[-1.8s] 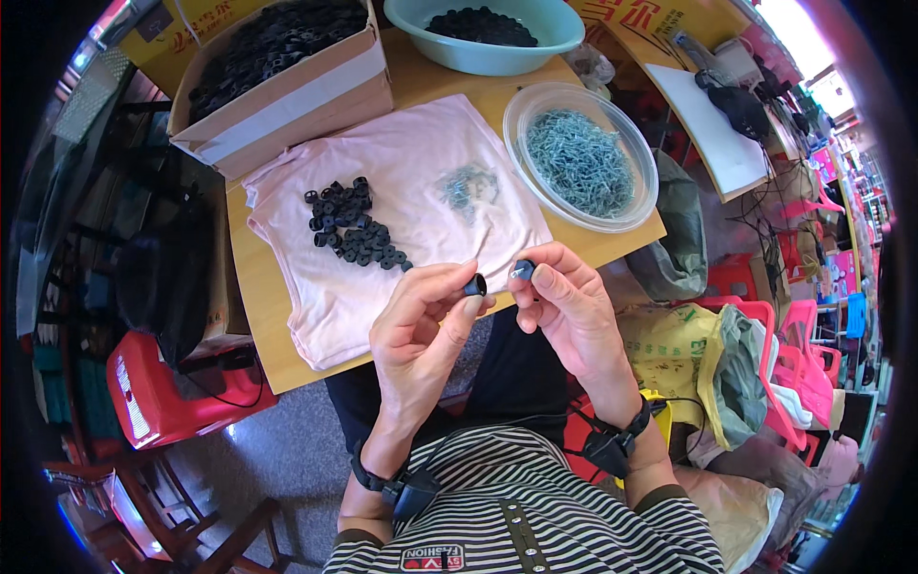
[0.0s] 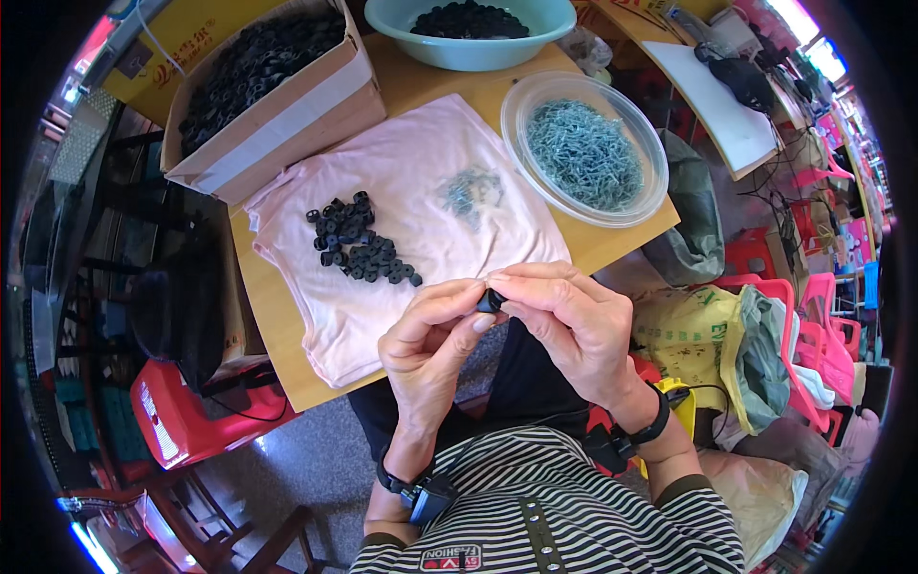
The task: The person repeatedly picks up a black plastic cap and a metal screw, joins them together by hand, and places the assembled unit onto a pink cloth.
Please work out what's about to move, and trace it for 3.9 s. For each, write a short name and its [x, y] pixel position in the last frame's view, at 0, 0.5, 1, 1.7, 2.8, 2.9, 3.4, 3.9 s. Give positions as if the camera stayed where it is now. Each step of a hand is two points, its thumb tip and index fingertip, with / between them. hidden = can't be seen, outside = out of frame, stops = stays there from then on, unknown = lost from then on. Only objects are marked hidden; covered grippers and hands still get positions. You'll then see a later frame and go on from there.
black plastic insert with screw: [496, 298] [493, 291] [485, 283] hidden hidden hidden hidden hidden
black plastic insert: hidden hidden hidden hidden [486, 272] [487, 272] [490, 272] [505, 265]
left hand: [485, 322]/[477, 291] [487, 321]/[472, 293] [484, 307]/[471, 284] [350, 290]/[343, 275] [466, 233]/[458, 222] [459, 235]/[455, 223] [441, 264]/[435, 248] [469, 285]/[463, 279]
right hand: [509, 311]/[503, 280] [502, 310]/[492, 272] [496, 297]/[486, 275] [479, 47]/[487, 29] [495, 284]/[500, 270] [494, 284]/[499, 270] [494, 286]/[499, 267] [518, 269]/[503, 255]

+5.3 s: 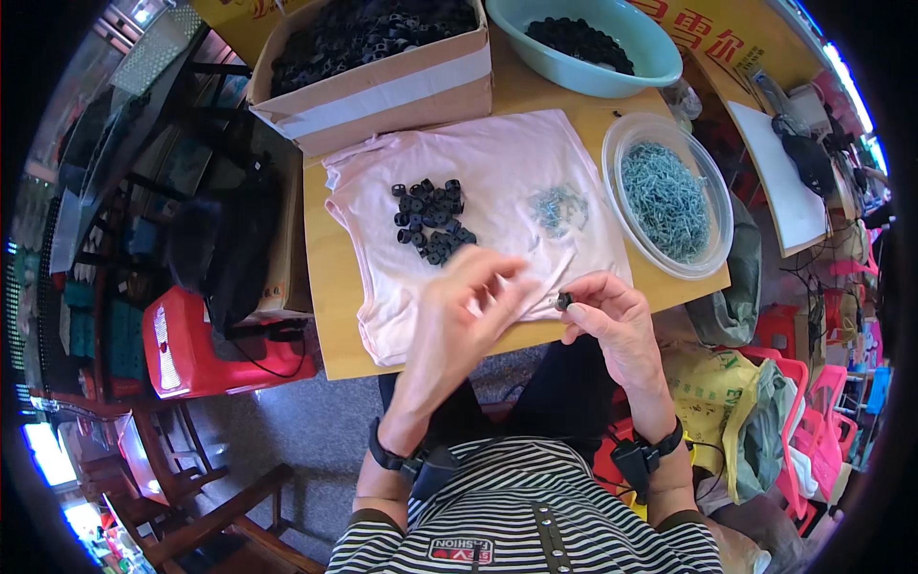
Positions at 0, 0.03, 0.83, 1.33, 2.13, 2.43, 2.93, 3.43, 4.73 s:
black plastic insert: [564, 300] [565, 298] [558, 304] [548, 295] [566, 293] [582, 294] [548, 323] [535, 324] [542, 311]
black plastic cap: hidden hidden hidden [494, 249] [514, 314] [522, 321] [512, 324] [510, 322] [536, 314]
small metal screw: [555, 303] [556, 301] [549, 306] [543, 300] [562, 294] [580, 294] [534, 325] hidden hidden
left hand: [520, 285]/[513, 269] [506, 267]/[498, 249] [464, 215]/[460, 205] [497, 265]/[489, 235] [507, 331]/[504, 297] [514, 334]/[511, 302] [501, 335]/[505, 306] [501, 337]/[501, 304] [536, 333]/[525, 312]
right hand: [572, 313]/[565, 292] [571, 310]/[564, 291] [561, 317]/[558, 299] [553, 310]/[549, 291] [587, 295]/[557, 279] [602, 296]/[567, 281] [559, 338]/[557, 307] [541, 346]/[548, 314] [546, 325]/[548, 290]

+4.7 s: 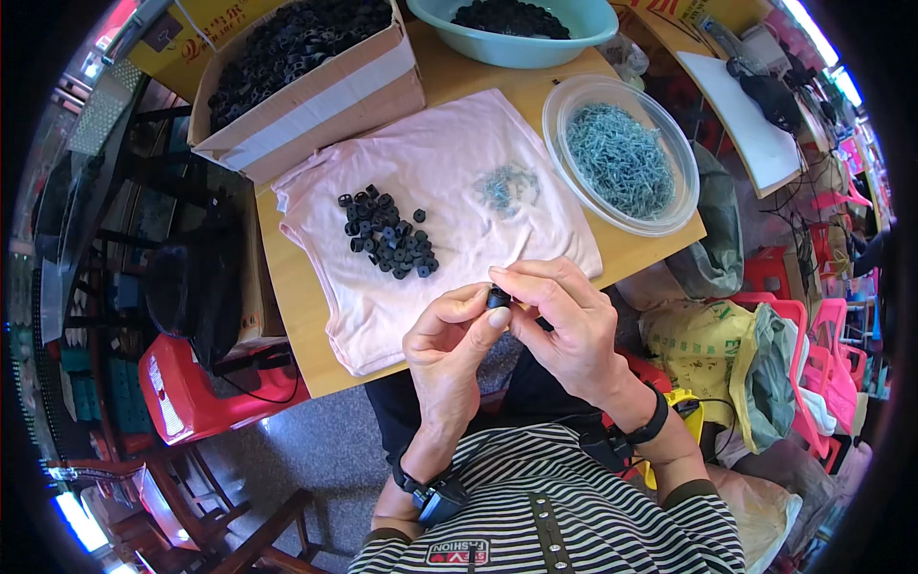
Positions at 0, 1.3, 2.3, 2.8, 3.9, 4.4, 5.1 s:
black plastic insert: [502, 296] [491, 280] [504, 280] [513, 287] [502, 281] [508, 293] [510, 285]
left hand: [500, 320]/[484, 300] [492, 308]/[475, 287] [502, 309]/[491, 286] [509, 311]/[500, 292] [501, 307]/[486, 280] [501, 316]/[495, 290] [493, 312]/[479, 282]
right hand: [510, 310]/[502, 274] [512, 292]/[497, 262] [515, 303]/[511, 270] [523, 297]/[516, 269] [524, 296]/[515, 262] [529, 305]/[517, 284] [524, 294]/[513, 271]

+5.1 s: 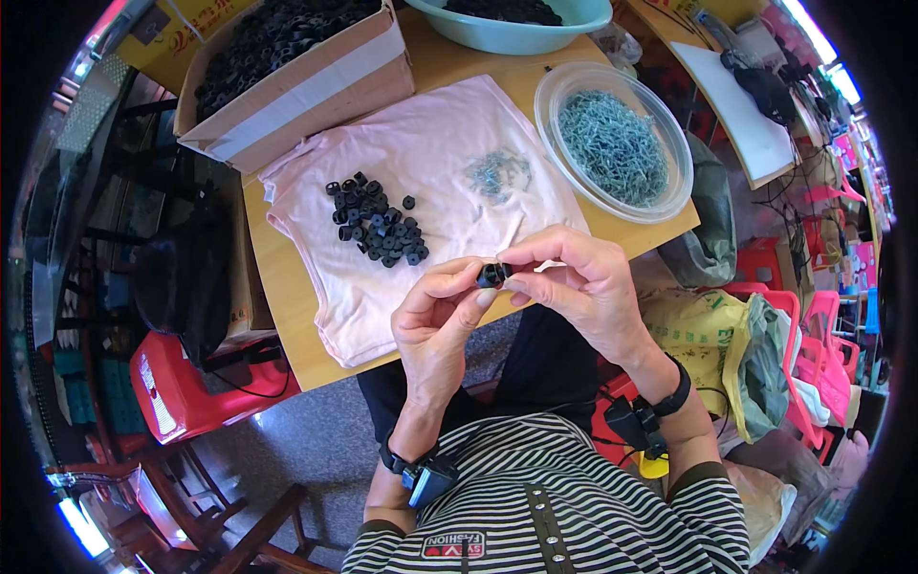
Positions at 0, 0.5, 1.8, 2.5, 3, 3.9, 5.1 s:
black plastic insert: [503, 271] [526, 262] [539, 286] [535, 283] [535, 282] [521, 275] hidden
black plastic cap: [489, 276] [491, 284] [512, 285] [518, 285] [517, 282] [514, 281] [529, 37]
small metal screw: hidden [516, 266] [526, 286] hidden hidden hidden hidden
left hand: [486, 299]/[471, 269] [491, 309]/[477, 276] [507, 312]/[489, 273] [513, 310]/[485, 271] [511, 308]/[499, 269] [511, 308]/[499, 274] [378, 278]/[390, 256]
right hand: [518, 280]/[506, 257] [540, 274]/[530, 244] [551, 304]/[547, 265] [550, 296]/[539, 264] [548, 300]/[542, 267] [535, 301]/[528, 259] [531, 55]/[542, 38]

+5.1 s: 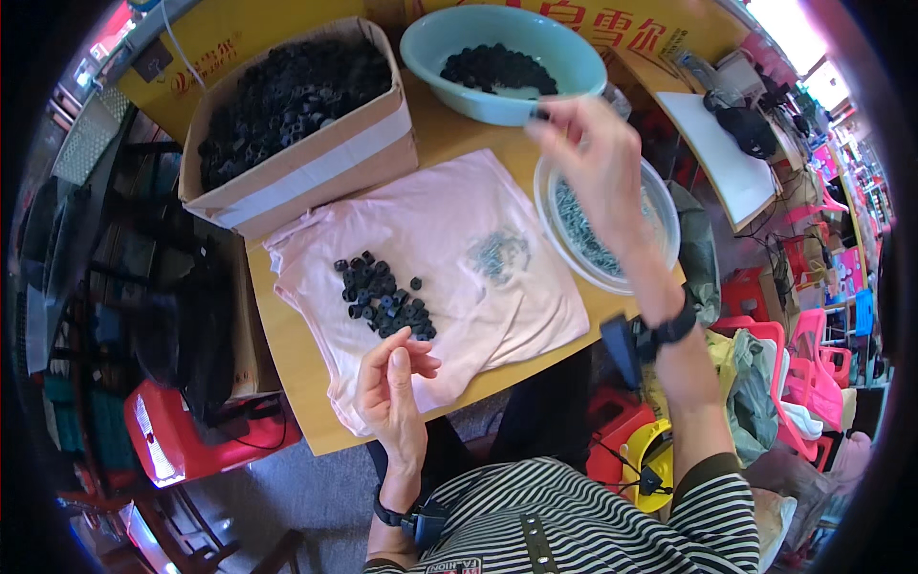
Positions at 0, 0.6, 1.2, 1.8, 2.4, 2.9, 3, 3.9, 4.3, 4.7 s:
black plastic insert: [416, 284] [423, 277] [518, 316] [526, 323] [514, 361] [503, 381] [505, 382] [500, 374] [513, 326] [536, 306]
small metal screw: hidden hidden hidden hidden [490, 363] [492, 375] [495, 380] [493, 367] [510, 326] [531, 311]
left hand: [394, 352]/[404, 330] [400, 344]/[407, 330] [480, 300]/[479, 288] [481, 308]/[474, 280] [479, 372]/[473, 360] [483, 387]/[478, 377] [485, 389]/[480, 379] [487, 379]/[481, 365] [411, 304]/[400, 288] [408, 297]/[398, 289]
right hand: [540, 134]/[551, 116] [436, 280]/[428, 266] [524, 325]/[523, 312] [527, 329]/[525, 312] [515, 369]/[502, 343] [514, 385]/[489, 356] [516, 386]/[490, 361] [514, 377]/[493, 355] [535, 325]/[508, 305] [553, 307]/[524, 290]

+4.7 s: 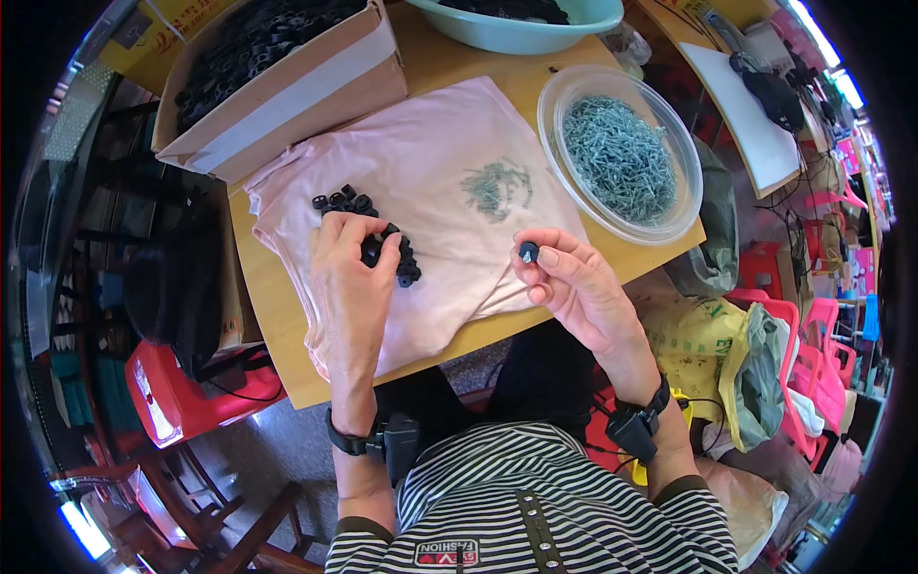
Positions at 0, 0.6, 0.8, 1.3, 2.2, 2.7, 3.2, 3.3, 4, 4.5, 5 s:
black plastic insert: [529, 251] [564, 263] [571, 274] [584, 294] [506, 336] [503, 326] [498, 325] [499, 325] [501, 321] [496, 310] [502, 313]
small metal screw: [525, 257] [554, 268] [559, 279] [579, 300] [491, 340] hidden hidden hidden hidden hidden hidden
black plastic cap: hidden [379, 224] [370, 229] [450, 304] [469, 332] [481, 326] [490, 328] [491, 328] [494, 324] stops
left hand: [391, 240]/[380, 231] [389, 232]/[378, 217] [387, 238]/[370, 213] [442, 320]/[434, 287] [462, 355]/[448, 318] [476, 351]/[461, 320] [488, 348]/[473, 320] [486, 348]/[474, 321] [492, 342]/[481, 321] [487, 338]/[473, 312] [491, 340]/[477, 314]
right hand: [551, 253]/[518, 233] [593, 264]/[559, 243] [601, 276]/[567, 252] [612, 294]/[571, 267] [519, 354]/[518, 324] [515, 341]/[516, 316] [517, 343]/[511, 319] [517, 343]/[511, 319] [519, 333]/[512, 306] [507, 339]/[503, 307] [508, 329]/[503, 304]

